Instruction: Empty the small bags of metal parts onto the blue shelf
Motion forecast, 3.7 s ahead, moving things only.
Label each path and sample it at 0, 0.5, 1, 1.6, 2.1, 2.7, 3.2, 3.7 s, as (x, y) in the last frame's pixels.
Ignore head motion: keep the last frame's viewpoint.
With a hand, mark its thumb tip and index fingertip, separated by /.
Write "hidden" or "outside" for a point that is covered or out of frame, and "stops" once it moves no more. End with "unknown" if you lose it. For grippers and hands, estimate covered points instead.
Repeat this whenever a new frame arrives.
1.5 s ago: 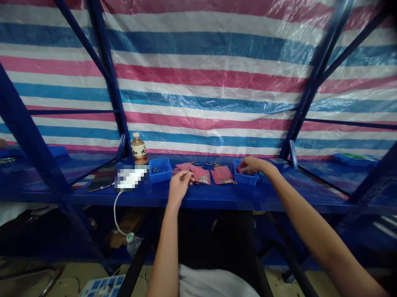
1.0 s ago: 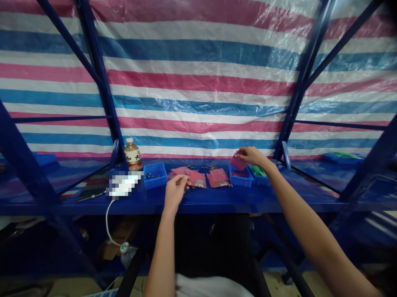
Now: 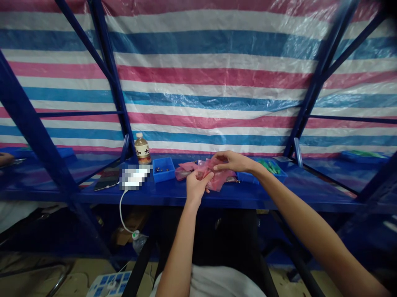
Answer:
small pink plastic bag: (214, 167) (215, 165) (235, 147) (246, 168) hidden hidden hidden hidden
small pink plastic bag: (208, 177) (206, 174) (198, 167) (189, 167) (194, 167) (214, 170) (249, 163) (247, 168)
left hand: (215, 172)/(209, 173) (208, 168)/(205, 169) (200, 167)/(196, 168) (196, 166)/(191, 166) (202, 168)/(196, 166) (217, 175)/(214, 171) (208, 171)/(208, 172) (208, 170)/(207, 172)
right hand: (215, 169)/(212, 166) (216, 168)/(220, 164) (241, 143)/(240, 142) (248, 159)/(243, 154) (246, 167)/(240, 166) (217, 169)/(220, 168) (252, 161)/(249, 160) (252, 164)/(244, 159)

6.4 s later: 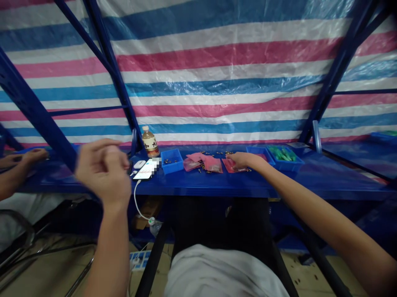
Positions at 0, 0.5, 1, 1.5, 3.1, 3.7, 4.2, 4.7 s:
pink zip bag of metal parts: (231, 164) (233, 150) (223, 151) (217, 163) (257, 157) stops
left hand: (125, 147)/(128, 145) (196, 164)/(198, 163) (219, 159)/(220, 159) (205, 154)/(215, 156) (220, 203)/(221, 205) (186, 180)/(189, 180) (129, 172)/(135, 168) (135, 173)/(134, 173)
right hand: (236, 169)/(228, 161) (240, 143)/(234, 143) (232, 133)/(226, 134) (223, 164)/(224, 162) (260, 160)/(255, 160) (254, 157)/(246, 149) (230, 204)/(219, 196) (230, 204)/(218, 197)

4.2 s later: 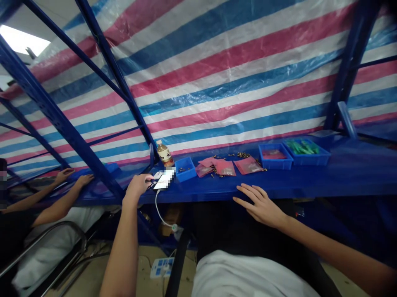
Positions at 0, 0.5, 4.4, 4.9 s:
right hand: (248, 206)/(234, 199) (248, 206)/(234, 200) (253, 167)/(253, 168) (247, 168)/(246, 166)

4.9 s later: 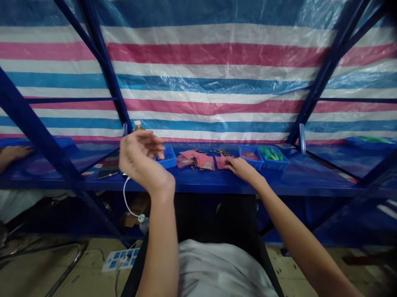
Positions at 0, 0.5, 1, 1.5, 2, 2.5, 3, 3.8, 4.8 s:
pink zip bag of metal parts: (223, 163) (221, 143) (204, 152) (206, 153) (204, 152) (209, 153) (258, 140) (258, 150) (254, 153)
left hand: (131, 135)/(151, 136) (201, 149)/(204, 155) (206, 153)/(207, 156) (208, 155)/(208, 159) (203, 154)/(204, 159) (212, 158)/(210, 158) (208, 157)/(205, 155) (204, 156)/(201, 154) (198, 164)/(200, 159)
right hand: (226, 165)/(225, 163) (230, 143)/(229, 140) (215, 152)/(212, 151) (216, 152)/(212, 154) (209, 156)/(209, 155) (218, 156)/(216, 158) (259, 147)/(259, 147) (264, 152)/(259, 148) (205, 170)/(206, 163)

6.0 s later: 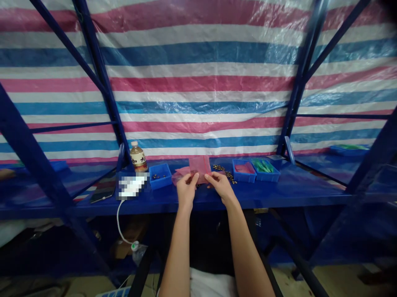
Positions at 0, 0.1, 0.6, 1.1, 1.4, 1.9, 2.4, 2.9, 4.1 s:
pink zip bag of metal parts: (200, 168) (200, 169) (204, 186) (202, 175) stops
left hand: (199, 173)/(199, 175) (200, 174)/(200, 177) (194, 183)/(200, 185) (204, 181)/(197, 172) (201, 176)/(199, 173) (199, 174)/(198, 172) stops
right hand: (206, 175)/(206, 178) (206, 175)/(206, 180) (210, 181)/(206, 182) (208, 177)/(208, 174) (214, 173)/(209, 170) (241, 170)/(245, 169) (239, 165)/(241, 166) (237, 174)/(240, 173) (238, 165)/(235, 164)

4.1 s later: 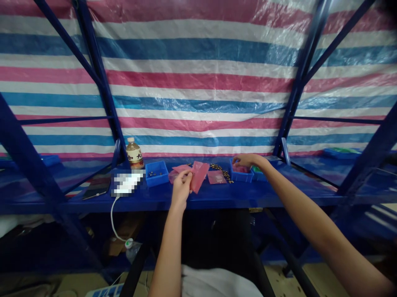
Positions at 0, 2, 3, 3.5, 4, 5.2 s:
pink zip bag of metal parts: (198, 176) (236, 167) stops
pink zip bag of metal parts: hidden (176, 178) (188, 176) (194, 175) hidden (198, 187)
left hand: (194, 171)/(193, 172) (201, 176)/(204, 178) (179, 170)/(183, 173) (180, 172)/(184, 173) (181, 173)/(185, 175) (197, 178)/(194, 184)
right hand: (235, 165)/(232, 164) (238, 168)/(237, 168) (227, 164)/(233, 170) (201, 178)/(196, 176) unknown

